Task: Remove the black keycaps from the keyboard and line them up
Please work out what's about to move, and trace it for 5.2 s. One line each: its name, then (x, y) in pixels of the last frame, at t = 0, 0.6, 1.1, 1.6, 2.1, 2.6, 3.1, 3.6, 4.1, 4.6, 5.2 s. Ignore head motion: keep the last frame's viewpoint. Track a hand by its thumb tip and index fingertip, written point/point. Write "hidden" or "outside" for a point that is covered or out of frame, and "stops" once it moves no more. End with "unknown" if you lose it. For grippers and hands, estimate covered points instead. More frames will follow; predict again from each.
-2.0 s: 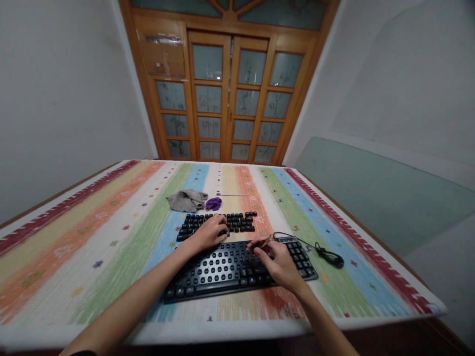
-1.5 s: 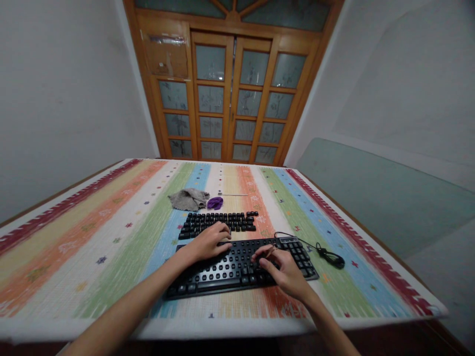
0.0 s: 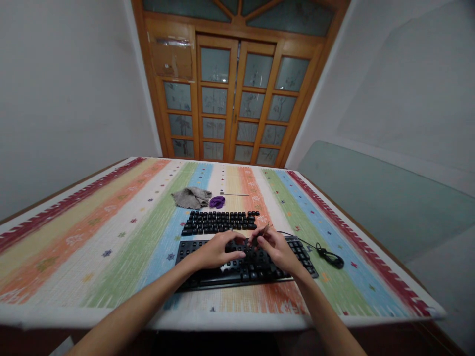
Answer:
keycap puller: (259, 234) (262, 237) (262, 238) (261, 238) (268, 239) (269, 241) (272, 245) stops
black keycap: (248, 243) (248, 245) (247, 246) (245, 242) (236, 227) stops
left hand: (244, 256)/(247, 244) (248, 260)/(248, 242) (246, 257)/(247, 252) (241, 253)/(244, 251) (235, 233)/(235, 233) (234, 233)/(233, 234) (234, 233)/(233, 234) (234, 234)/(235, 234) (233, 234)/(234, 232) stops
right hand: (257, 238)/(254, 239) (260, 242)/(254, 243) (259, 244)/(254, 245) (257, 243)/(252, 244) (264, 242)/(260, 243) (265, 244)/(261, 244) (266, 248)/(261, 250) stops

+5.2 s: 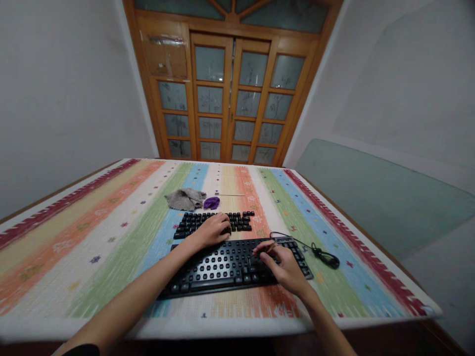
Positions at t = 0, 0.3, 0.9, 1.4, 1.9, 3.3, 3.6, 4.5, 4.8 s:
keycap puller: (266, 248) (264, 252) (263, 256) (262, 261) (253, 264) (261, 245) (261, 246) (274, 246) (276, 249)
black keycap: hidden hidden hidden hidden (245, 282) (248, 253) (246, 252) (235, 232) (235, 231)
left hand: (228, 234)/(229, 232) (234, 255)/(232, 244) (232, 294)/(242, 246) (229, 299)/(236, 258) (228, 301)/(233, 263) (247, 271)/(247, 253) (244, 265)/(246, 260) (235, 236)/(235, 235) (235, 235)/(234, 234)
right hand: (260, 253)/(256, 255) (259, 258)/(255, 260) (255, 262)/(251, 261) (255, 269)/(251, 272) (248, 273)/(243, 274) (261, 252)/(255, 251) (257, 253)/(253, 254) (269, 251)/(264, 252) (270, 254)/(266, 255)

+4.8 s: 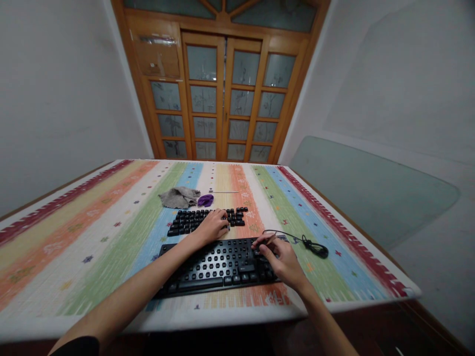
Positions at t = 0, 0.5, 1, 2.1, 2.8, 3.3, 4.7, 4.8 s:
keycap puller: (266, 240) (265, 242) (275, 235) (254, 261) (251, 265) (252, 262) (245, 222) (245, 221)
black keycap: hidden hidden hidden (246, 275) (246, 275) (245, 271) (229, 226) (229, 226)
left hand: (228, 230)/(227, 229) (227, 230)/(226, 229) (232, 237)/(231, 236) (242, 272)/(240, 269) (241, 270)/(240, 267) (241, 271)/(240, 268) (226, 230)/(226, 228) (226, 230)/(226, 228)
right hand: (260, 245)/(257, 247) (258, 248)/(254, 249) (272, 239)/(265, 240) (258, 271)/(257, 269) (257, 270)/(253, 269) (258, 268)/(255, 271) (245, 229)/(239, 227) (245, 230)/(239, 227)

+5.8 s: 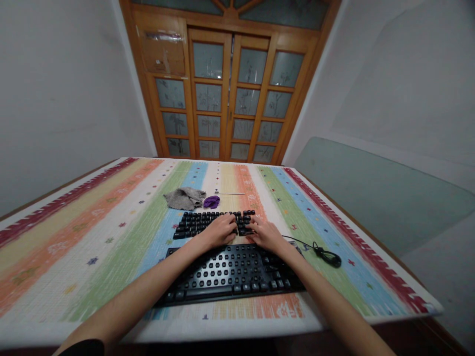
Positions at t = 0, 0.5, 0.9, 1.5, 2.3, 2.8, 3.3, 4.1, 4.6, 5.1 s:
keycap puller: (252, 226) (252, 228) (227, 247) (184, 271) (192, 263) (179, 272) (179, 270) (180, 269) (176, 277) (168, 283)
left hand: (234, 234)/(234, 232) (211, 227)/(213, 226) (174, 257)/(180, 255) (159, 304)/(161, 296) (162, 302)/(161, 298) (163, 299)/(161, 300) (162, 300)/(162, 301) (161, 304)/(165, 303) (161, 304)/(162, 302) (160, 305)/(161, 302)
right hand: (251, 235)/(246, 230) (249, 231)/(245, 236) (218, 256)/(219, 262) (163, 288)/(165, 288) (177, 269)/(178, 276) (173, 281)/(179, 284) (172, 276)/(180, 285) (168, 281)/(172, 285) (162, 296)/(163, 295) (158, 298)/(154, 301)

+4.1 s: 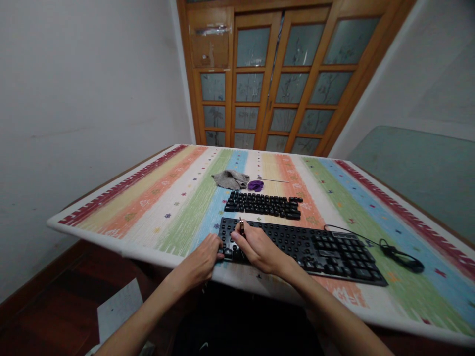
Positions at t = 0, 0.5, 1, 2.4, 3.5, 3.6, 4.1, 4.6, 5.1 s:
keycap puller: (241, 227) (239, 233) (229, 238) (233, 226) (256, 214) (256, 214) (257, 214) (257, 214) (254, 216)
black keycap: (222, 252) (222, 252) (220, 249) (221, 234) (225, 210) stops
left hand: (219, 255)/(223, 256) (222, 254)/(221, 253) (221, 254)/(221, 253) (219, 240)/(220, 238) (220, 213)/(223, 216) stops
right hand: (233, 234)/(235, 239) (229, 244)/(229, 244) (222, 247)/(219, 248) (226, 236)/(224, 234) (249, 221)/(246, 220) (249, 221)/(247, 220) (249, 221)/(247, 220) (249, 222)/(247, 221) (247, 224)/(246, 224)

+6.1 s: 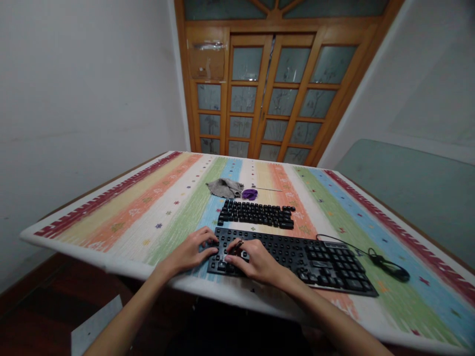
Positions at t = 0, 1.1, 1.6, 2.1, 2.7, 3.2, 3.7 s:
keycap puller: (237, 247) (239, 225) (245, 229) (252, 222) (254, 223) (256, 223) (257, 229)
black keycap: (222, 266) (232, 241) (233, 237) (233, 227) (233, 231) (236, 230) (238, 225)
left hand: (216, 250)/(217, 247) (221, 255)/(222, 248) (230, 249)/(230, 244) (230, 230)/(229, 227) (230, 234)/(232, 233) (234, 232)/(233, 232) (234, 229)/(236, 227)
right hand: (226, 258)/(226, 258) (231, 232)/(233, 237) (238, 240)/(236, 241) (246, 226)/(243, 227) (246, 228)/(243, 228) (250, 226)/(247, 226) (250, 237)/(247, 233)

